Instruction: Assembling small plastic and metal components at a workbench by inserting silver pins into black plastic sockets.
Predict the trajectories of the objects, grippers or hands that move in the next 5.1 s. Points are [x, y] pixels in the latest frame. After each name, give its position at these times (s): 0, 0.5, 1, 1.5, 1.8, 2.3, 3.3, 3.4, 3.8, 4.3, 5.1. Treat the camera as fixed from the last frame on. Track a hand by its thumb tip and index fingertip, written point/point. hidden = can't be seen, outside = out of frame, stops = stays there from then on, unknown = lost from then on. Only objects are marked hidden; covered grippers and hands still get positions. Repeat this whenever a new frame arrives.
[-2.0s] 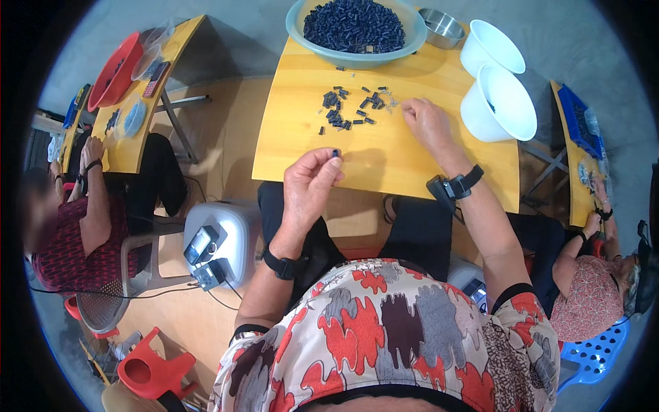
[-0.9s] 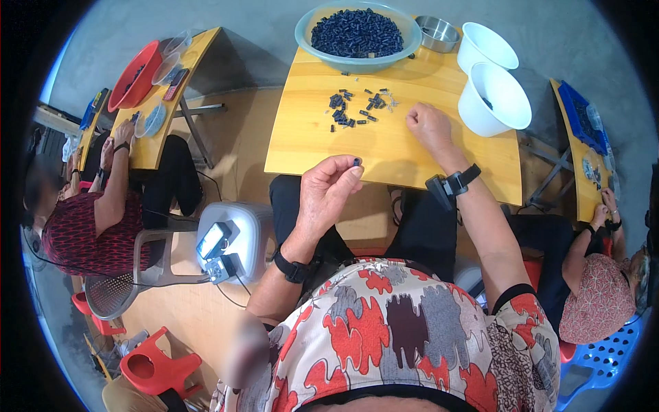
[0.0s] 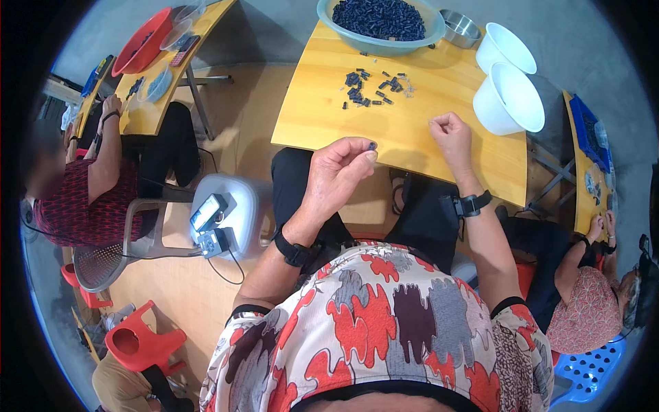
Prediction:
black plastic socket: [372, 146] [383, 150] [382, 148] [374, 146] [371, 143] [378, 143] [387, 162] [389, 165] [391, 173] [392, 180] [388, 186]
small silver metal pin: hidden hidden hidden hidden [410, 89] [421, 92] [395, 158] [393, 160] [395, 166] [398, 173] [394, 181]
left hand: [370, 157]/[373, 152] [379, 162]/[383, 157] [378, 158]/[381, 153] [371, 156]/[375, 151] [369, 152]/[373, 148] [374, 152]/[379, 148] [381, 176]/[389, 166] [383, 179]/[391, 169] [386, 186]/[393, 179] [389, 193]/[391, 186] [387, 200]/[387, 190]
right hand: [430, 126]/[432, 125] [428, 127]/[422, 120] [418, 106]/[416, 103] [417, 95]/[417, 91] [416, 91]/[416, 86] [423, 96]/[419, 96] [399, 162]/[394, 152] [397, 166]/[392, 154] [401, 171]/[394, 160] [401, 178]/[397, 169] [398, 182]/[394, 172]

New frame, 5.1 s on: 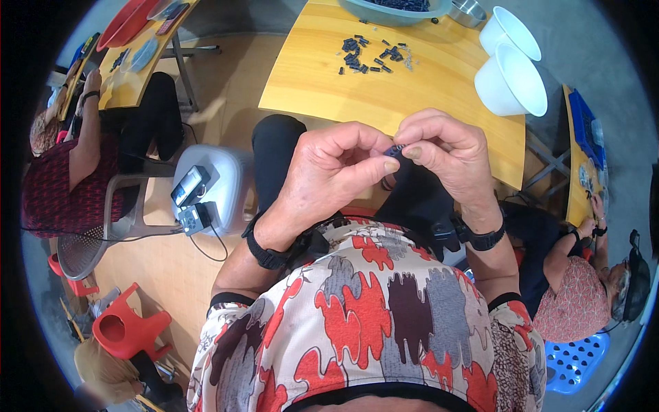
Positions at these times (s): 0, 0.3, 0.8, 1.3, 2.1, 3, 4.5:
black plastic socket: [392, 152] [392, 151] [400, 152] [393, 152] [388, 142] [384, 129] [365, 125]
small silver metal pin: [399, 147] [416, 136] [412, 144] [396, 150] [389, 139] [385, 126] [365, 123]
left hand: [390, 168]/[390, 157] [389, 165]/[389, 155] [397, 167]/[397, 159] [391, 166]/[390, 157] [384, 155]/[384, 148] [382, 139]/[384, 139] [362, 135]/[365, 132]
right hand: [404, 149]/[400, 138] [421, 141]/[411, 129] [414, 146]/[408, 139] [405, 151]/[405, 143] [400, 145]/[400, 140] [390, 134]/[388, 123] [394, 81]/[396, 76]

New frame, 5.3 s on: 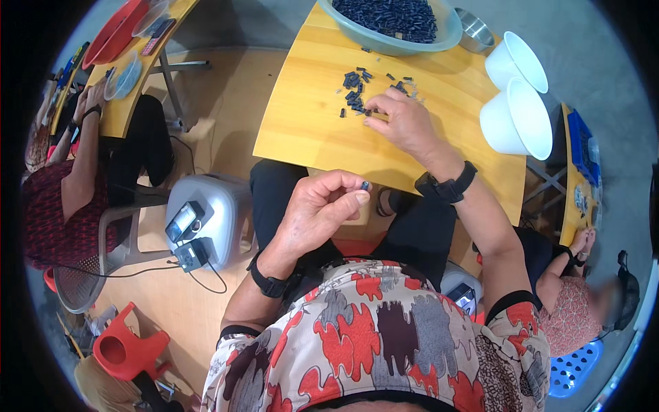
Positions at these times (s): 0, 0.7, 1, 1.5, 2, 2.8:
black plastic socket: [366, 185] [364, 183] [368, 184] [402, 210] [406, 220] [396, 230]
small black plastic insert: hidden [364, 112] [386, 121] [415, 200] [412, 212] [405, 218]
left hand: [362, 197]/[366, 193] [360, 195]/[364, 189] [364, 197]/[369, 192] [397, 226]/[403, 218] [399, 234]/[404, 232] [384, 243]/[399, 228]
right hand: [370, 121]/[372, 114] [368, 118]/[371, 113] [390, 124]/[385, 118] [420, 211]/[416, 189] [412, 222]/[409, 209] [411, 221]/[408, 211]

